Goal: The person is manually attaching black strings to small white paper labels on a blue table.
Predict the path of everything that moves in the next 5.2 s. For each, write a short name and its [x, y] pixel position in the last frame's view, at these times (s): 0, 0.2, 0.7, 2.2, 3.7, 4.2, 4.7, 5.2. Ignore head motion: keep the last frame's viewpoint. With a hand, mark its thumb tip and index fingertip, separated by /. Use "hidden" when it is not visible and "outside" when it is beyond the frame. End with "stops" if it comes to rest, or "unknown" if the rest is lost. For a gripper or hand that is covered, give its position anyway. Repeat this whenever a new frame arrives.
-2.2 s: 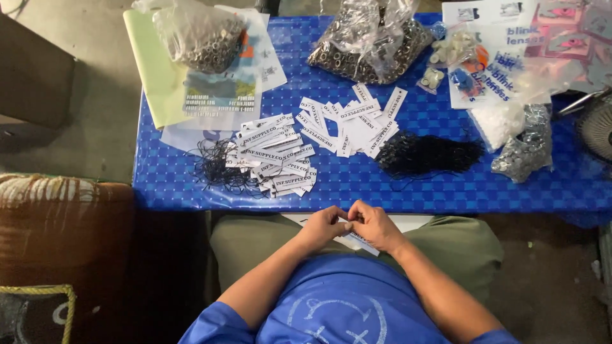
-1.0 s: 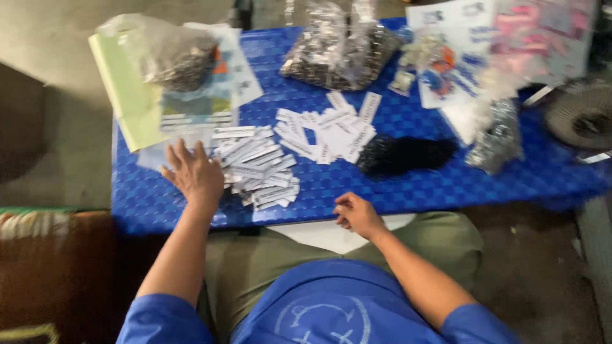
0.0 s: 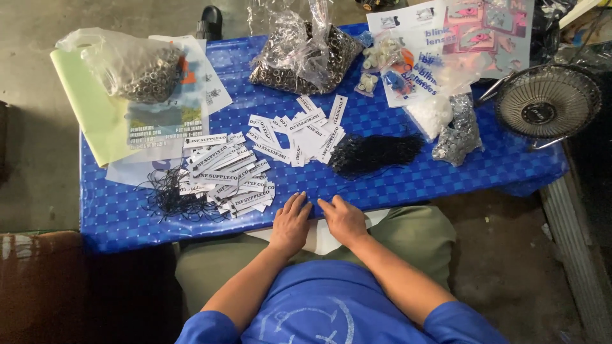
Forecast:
thin black string: hidden hidden [355, 176] [328, 215] [325, 196] [317, 223] [321, 237] [321, 234]
left hand: [306, 222]/[309, 205] [302, 211]/[304, 194] [305, 212]/[305, 199] [314, 222]/[316, 219] [287, 205]/[285, 207] [310, 219]/[304, 217] [303, 226]/[307, 223] [313, 223]/[315, 214]
right hand: [327, 209]/[318, 200] [323, 215]/[314, 205] [351, 194]/[355, 182] [345, 188]/[342, 188] [348, 184]/[350, 181] [323, 211]/[316, 200] [313, 228]/[315, 232] [319, 226]/[324, 232]

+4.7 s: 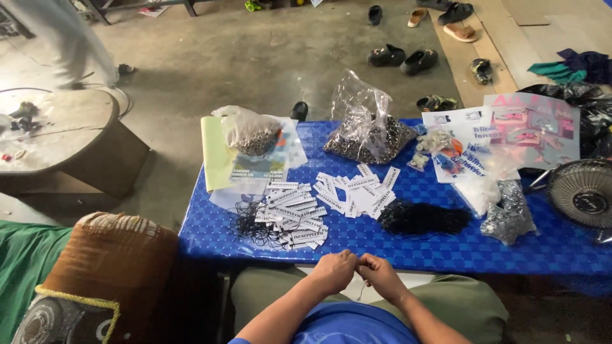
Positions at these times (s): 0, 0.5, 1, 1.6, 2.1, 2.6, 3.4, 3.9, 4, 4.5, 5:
white printed paper label: hidden hidden hidden hidden [335, 190] [335, 189] [363, 262] [361, 269] [360, 270] [366, 271] [362, 265]
thin black string: [362, 279] [363, 275] [362, 273] [360, 271] [363, 273] [363, 266] [368, 268] [366, 266] [366, 267] [368, 266] [365, 271]
left hand: [347, 266]/[351, 266] [356, 263]/[359, 256] [356, 257]/[352, 262] [358, 248]/[353, 255] [362, 213]/[357, 193] [352, 197]/[346, 190] [364, 256]/[362, 249] [365, 255]/[367, 251] [364, 256]/[367, 254] [365, 253]/[364, 257] [357, 256]/[358, 260]
right hand: [357, 267]/[357, 271] [362, 266]/[366, 273] [361, 263]/[360, 263] [366, 252]/[368, 258] [373, 250]/[372, 254] [372, 245]/[372, 250] [367, 249]/[369, 255] [369, 253]/[370, 260] [368, 253]/[368, 260] [364, 254]/[367, 262] [362, 257]/[362, 264]

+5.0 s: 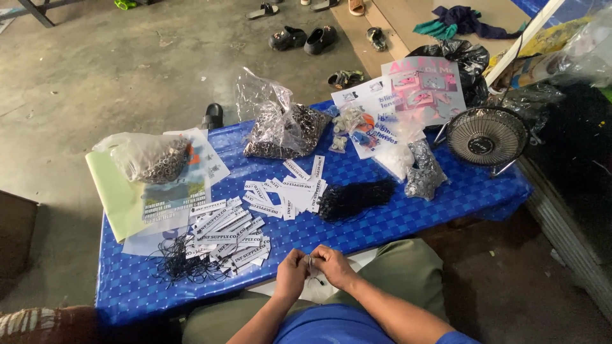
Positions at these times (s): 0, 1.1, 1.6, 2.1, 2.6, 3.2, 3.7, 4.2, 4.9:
white printed paper label: [312, 268] [313, 264] [314, 261] [290, 249] [211, 214] stops
thin black string: [316, 272] [271, 266] [294, 266] [259, 261] [186, 236] hidden hidden hidden hidden
left hand: [305, 260]/[306, 264] [235, 255]/[235, 258] [298, 270]/[299, 271] [265, 265]/[267, 263] [195, 229]/[188, 240] [237, 230]/[221, 220] [301, 274]/[303, 257] stops
right hand: [310, 259]/[311, 266] [310, 273]/[309, 257] [312, 266]/[305, 252] [309, 255]/[308, 241] [329, 242]/[327, 229] [329, 243]/[327, 231] [321, 246]/[323, 222] [322, 246]/[324, 224] [326, 248]/[322, 232]

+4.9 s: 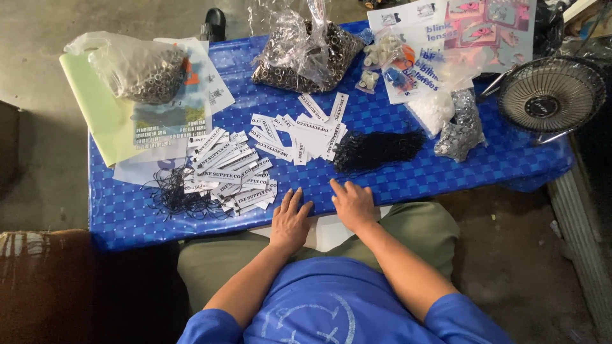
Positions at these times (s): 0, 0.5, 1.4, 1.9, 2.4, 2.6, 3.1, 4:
white printed paper label: hidden hidden [269, 146] [269, 146] [275, 142] [286, 156] [293, 160] [298, 178]
thin black string: [337, 180] [330, 190] [338, 187] [331, 190] [331, 192] stops
left hand: [305, 221]/[310, 205] [312, 201]/[307, 202] [306, 214]/[301, 215] [300, 203]/[292, 204] [308, 168]/[293, 151] [304, 176]/[303, 161] [290, 169]/[288, 157] [296, 182]/[292, 171]
right hand: [333, 198]/[332, 181] [324, 208]/[320, 202] [364, 175]/[362, 174] [359, 178]/[355, 178] [348, 182]/[346, 187] [347, 181]/[347, 187] [346, 181]/[346, 187] [336, 191]/[334, 195]

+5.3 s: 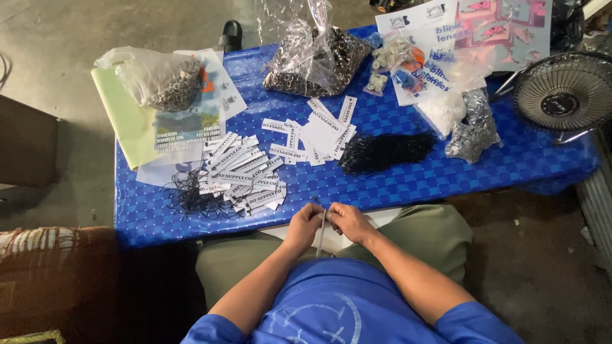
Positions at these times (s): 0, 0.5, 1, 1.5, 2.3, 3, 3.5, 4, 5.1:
white printed paper label: [321, 234] [323, 240] [339, 216] [332, 216] [325, 217] [247, 156] [237, 155] stops
white printed paper label: [289, 153] [289, 153] [289, 153] [289, 153] [289, 153] [289, 153] [289, 153] [296, 158] [308, 194]
thin black string: [318, 204] [320, 211] [311, 198] [318, 207] [317, 211] [216, 166] hidden hidden hidden
left hand: [320, 217]/[324, 214] [317, 213]/[317, 214] [270, 194]/[269, 195] [304, 217]/[301, 212] [327, 216]/[320, 204] [231, 160]/[231, 164] [197, 168]/[183, 146] [324, 192]/[312, 167] [317, 205]/[321, 199]
right hand: [331, 216]/[329, 221] [320, 220]/[324, 222] [339, 203]/[340, 208] [336, 205]/[335, 203] [318, 216]/[323, 213] [329, 210]/[327, 189] [330, 210]/[328, 191] [332, 212]/[331, 191] [358, 192]/[361, 176]

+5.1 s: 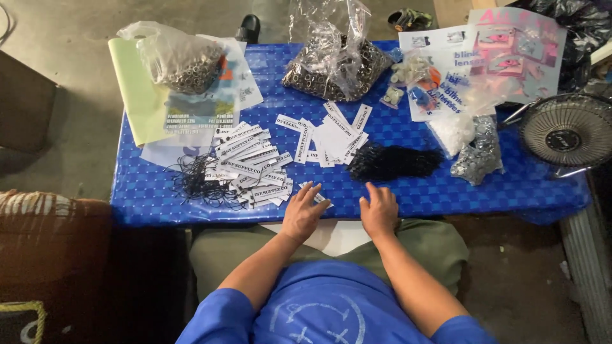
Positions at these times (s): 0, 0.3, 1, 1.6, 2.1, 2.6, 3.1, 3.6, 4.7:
thin black string: hidden [353, 178] [349, 195] [341, 208] [337, 207] [352, 217] [353, 201] [342, 206] [355, 216]
left hand: [323, 207]/[327, 202] [325, 223]/[329, 203] [326, 219]/[327, 199] [343, 211]/[343, 199] [330, 209]/[333, 194] [337, 218]/[336, 219] [327, 212]/[327, 210] [321, 213]/[325, 202] [328, 198]/[327, 195]
right hand: [362, 200]/[368, 185] [344, 200]/[351, 180] [345, 203]/[350, 203] [341, 211]/[341, 206] [347, 212]/[339, 206] [364, 205]/[363, 202] [375, 196]/[376, 196] [354, 201]/[355, 195] [354, 206]/[353, 206]

